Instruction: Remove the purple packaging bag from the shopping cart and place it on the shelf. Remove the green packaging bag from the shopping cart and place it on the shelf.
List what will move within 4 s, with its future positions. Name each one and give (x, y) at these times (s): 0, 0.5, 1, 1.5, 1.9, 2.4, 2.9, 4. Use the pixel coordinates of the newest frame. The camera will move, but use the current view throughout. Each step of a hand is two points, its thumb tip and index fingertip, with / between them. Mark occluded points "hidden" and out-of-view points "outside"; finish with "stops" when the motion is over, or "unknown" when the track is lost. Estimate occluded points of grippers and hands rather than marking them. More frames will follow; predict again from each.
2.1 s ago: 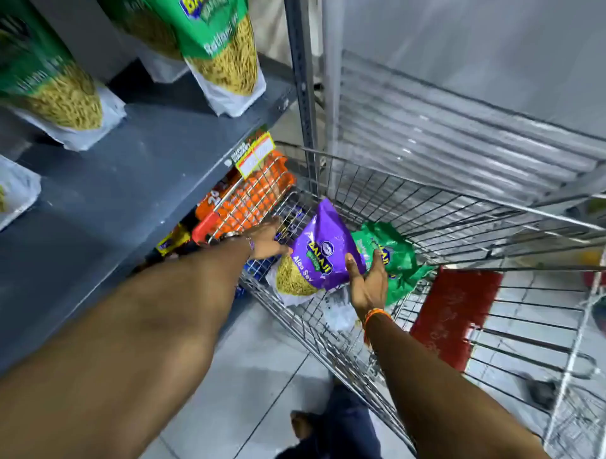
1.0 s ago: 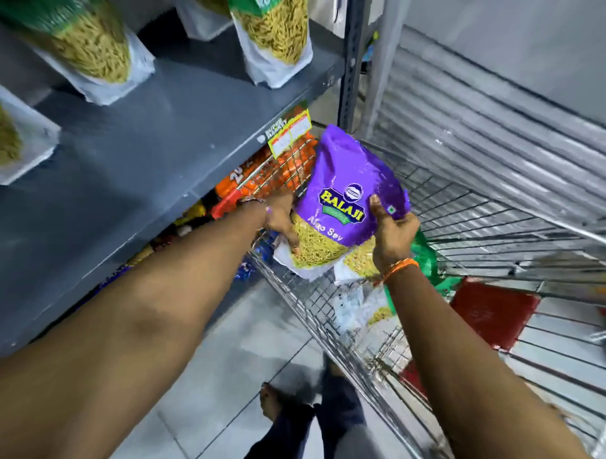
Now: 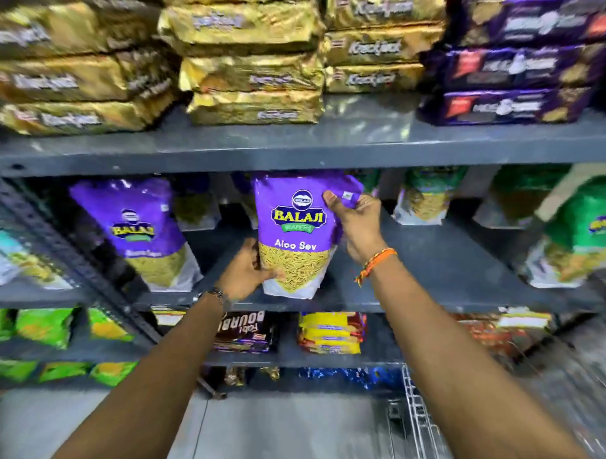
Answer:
purple Balaji Aloo Sev bag: (298, 230) (236, 226) (231, 226) (250, 236) stops
green Balaji Ratlami Sev bag: outside outside outside outside outside outside outside (536, 243)
left hand: (275, 281)/(269, 252) (232, 272)/(219, 251) (221, 268)/(202, 252) (377, 304)/(372, 282) (511, 401)/(502, 376) outside/(503, 432) (490, 429)/(483, 410) (492, 304)/(451, 274)
right hand: (317, 197)/(317, 193) (248, 200)/(252, 193) (271, 206)/(278, 192) (462, 303)/(466, 295) outside outside outside (563, 218)/(566, 220)

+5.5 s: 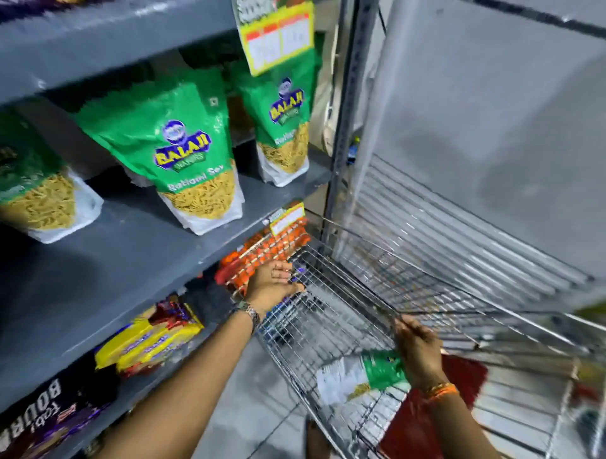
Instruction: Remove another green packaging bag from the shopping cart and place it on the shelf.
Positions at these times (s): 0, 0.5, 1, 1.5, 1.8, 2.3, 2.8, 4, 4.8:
green Balaji Ratlami Sev bag: (182, 153) (182, 153) (182, 153) (182, 153) (182, 153) (182, 153) (182, 153) (50, 125) (57, 133)
green Balaji Ratlami Sev bag: (362, 375) (349, 324) (347, 307) (338, 299) (330, 277) (289, 255) outside outside outside
left hand: (301, 293)/(291, 273) (330, 356)/(313, 307) (334, 348)/(316, 304) (308, 336)/(300, 303) (291, 327)/(286, 292) (264, 327)/(256, 276) (100, 326)/(61, 288) (8, 313)/outside (7, 310)/outside
right hand: (394, 328)/(396, 320) (364, 328)/(363, 326) (365, 310)/(368, 299) (363, 299)/(373, 293) (359, 266)/(361, 264) (324, 202)/(325, 194) outside/(8, 141) (46, 215)/(139, 137) (77, 216)/(131, 138)

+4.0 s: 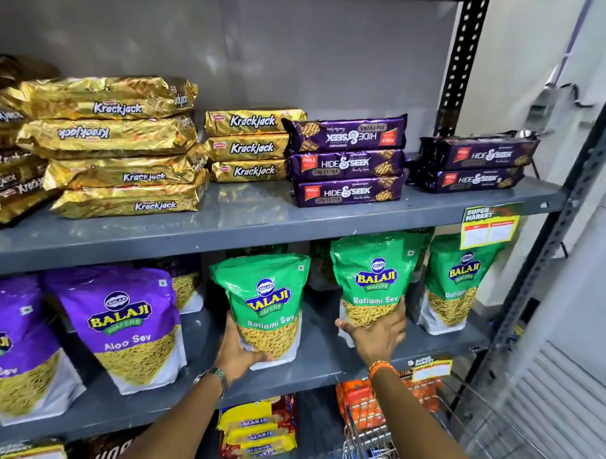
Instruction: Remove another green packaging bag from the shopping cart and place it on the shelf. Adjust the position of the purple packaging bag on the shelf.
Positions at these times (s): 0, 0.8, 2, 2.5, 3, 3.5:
purple Balaji Aloo Sev bag: (125, 326) (125, 326) (125, 326) (134, 324) (150, 322) (144, 323)
left hand: (272, 361)/(249, 308) (272, 359)/(247, 309) (119, 402)/(100, 369) (130, 383)/(123, 359) (145, 385)/(136, 359) (146, 383)/(131, 359)
right hand: (333, 321)/(398, 305) (340, 329)/(394, 303) (177, 366)/(188, 332) (177, 354)/(179, 337) (186, 355)/(190, 339) (181, 359)/(192, 335)

